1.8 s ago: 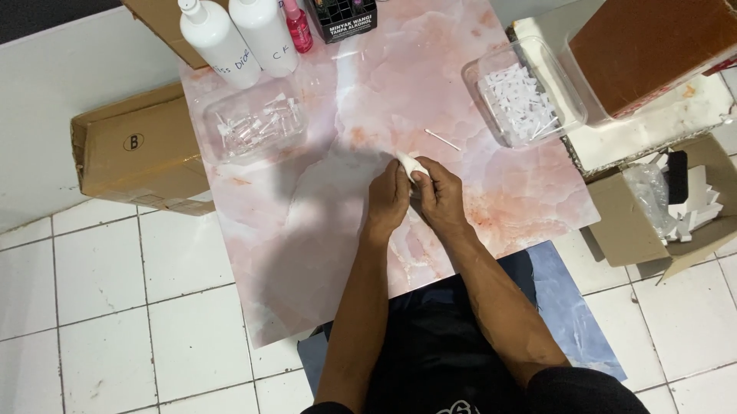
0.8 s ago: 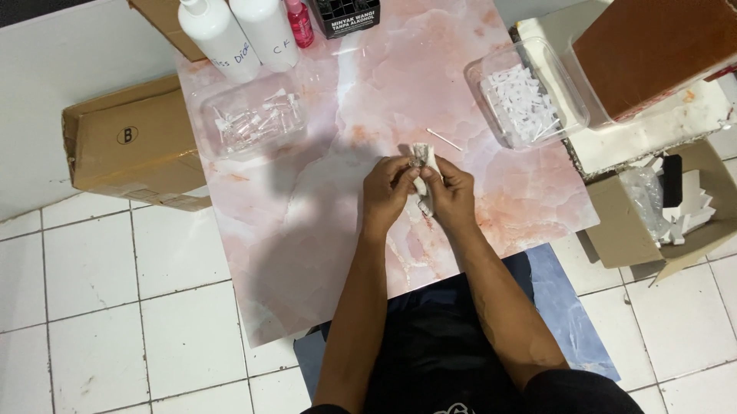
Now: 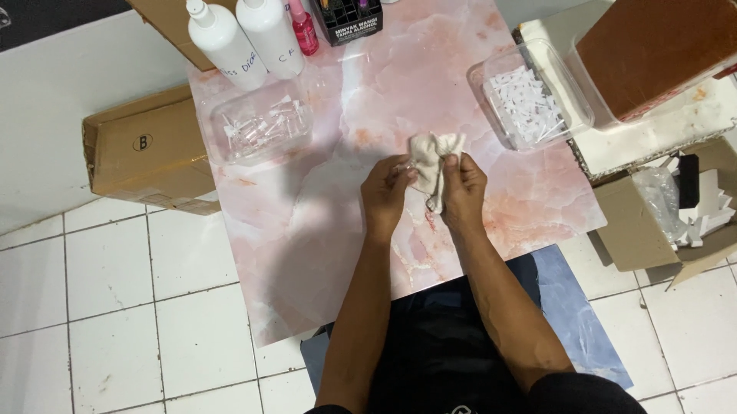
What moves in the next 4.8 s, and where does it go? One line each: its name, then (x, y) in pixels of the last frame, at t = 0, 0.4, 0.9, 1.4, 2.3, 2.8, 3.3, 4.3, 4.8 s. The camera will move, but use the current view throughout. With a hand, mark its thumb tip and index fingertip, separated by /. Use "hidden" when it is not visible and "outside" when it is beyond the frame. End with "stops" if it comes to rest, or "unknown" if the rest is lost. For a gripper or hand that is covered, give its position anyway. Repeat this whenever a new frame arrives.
white cloth: (431, 161) (419, 172) (409, 175) (413, 188) (433, 181) (434, 178) (439, 186) (438, 198) (438, 198)
left hand: (410, 167)/(404, 156) (422, 177)/(418, 169) (404, 171)/(399, 149) (398, 172)/(399, 152) (407, 168)/(398, 152) (412, 173)/(396, 145) (405, 159)/(409, 147) (511, 124)/(519, 123) (518, 119)/(527, 115)
right hand: (454, 155)/(443, 157) (422, 167)/(422, 168) (413, 177)/(410, 160) (418, 170)/(412, 162) (422, 205)/(429, 186) (418, 202)/(429, 183) (445, 197)/(447, 183) (528, 110)/(518, 107) (531, 110)/(529, 103)

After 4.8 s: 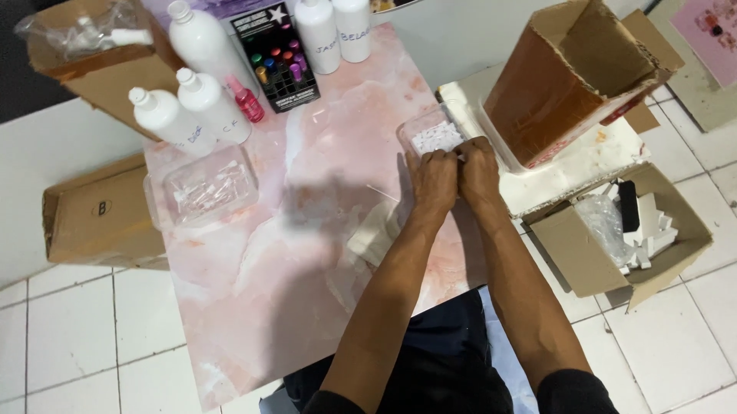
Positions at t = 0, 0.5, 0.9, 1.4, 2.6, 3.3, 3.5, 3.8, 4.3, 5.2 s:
white vial cap with stem: hidden (458, 135) (376, 180) (374, 190) (358, 193) (359, 190) (358, 191) (359, 195) (347, 201) (342, 203)
left hand: (446, 168)/(453, 163) (460, 141)/(463, 125) (327, 163)/(320, 164) (317, 200)/(312, 210) (347, 214)/(338, 204) (346, 215)/(341, 202) (345, 217)/(342, 206) (349, 219)/(344, 207) (346, 216)/(341, 205) (339, 214)/(339, 202)
right hand: (458, 159)/(456, 152) (476, 133)/(477, 127) (375, 184)/(374, 169) (368, 189)/(370, 177) (361, 195)/(362, 187) (359, 194)/(363, 185) (360, 195)/(364, 185) (361, 195)/(366, 186) (346, 203)/(348, 194) (340, 203)/(340, 197)

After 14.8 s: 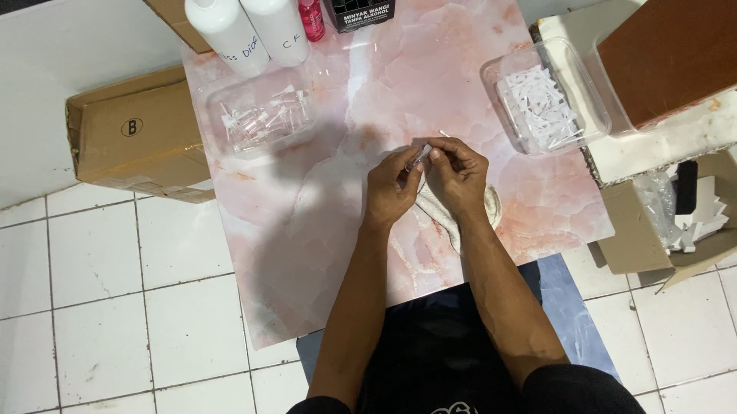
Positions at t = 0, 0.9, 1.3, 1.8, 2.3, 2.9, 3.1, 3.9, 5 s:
small clear glass vial: (418, 159) (417, 162) (417, 162) (417, 164) (417, 166) (414, 165) (413, 164) (411, 163) (376, 148)
white vial cap with stem: (426, 148) (426, 150) (427, 150) (426, 153) hidden hidden hidden (425, 153) (384, 139)
left hand: (423, 164)/(421, 149) (430, 168)/(417, 152) (428, 167)/(419, 154) (429, 169)/(415, 156) (426, 170)/(418, 161) (421, 167)/(415, 158) (421, 167)/(416, 158) (422, 164)/(410, 146) (385, 154)/(379, 136)
right hand: (429, 148)/(428, 142) (428, 150)/(426, 145) (427, 149)/(429, 146) (425, 152)/(429, 149) (420, 154)/(425, 153) (413, 154)/(418, 152) (413, 155)/(417, 152) (423, 152)/(424, 141) (385, 139)/(387, 126)

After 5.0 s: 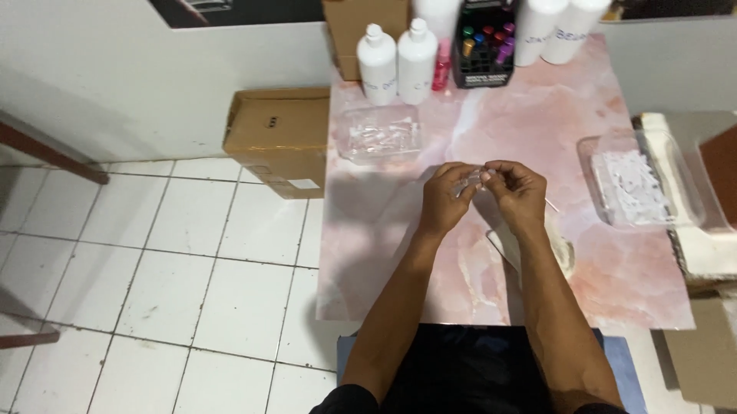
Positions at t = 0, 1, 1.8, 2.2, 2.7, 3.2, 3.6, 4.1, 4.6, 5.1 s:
left hand: (478, 187)/(478, 169) (375, 148)/(368, 132) (386, 145)/(373, 138) (448, 149)/(448, 141) (677, 153)/(667, 145) outside outside outside outside outside
right hand: (482, 174)/(487, 164) (404, 141)/(399, 140) (398, 128)/(394, 125) (461, 145)/(452, 143) outside outside outside outside outside outside

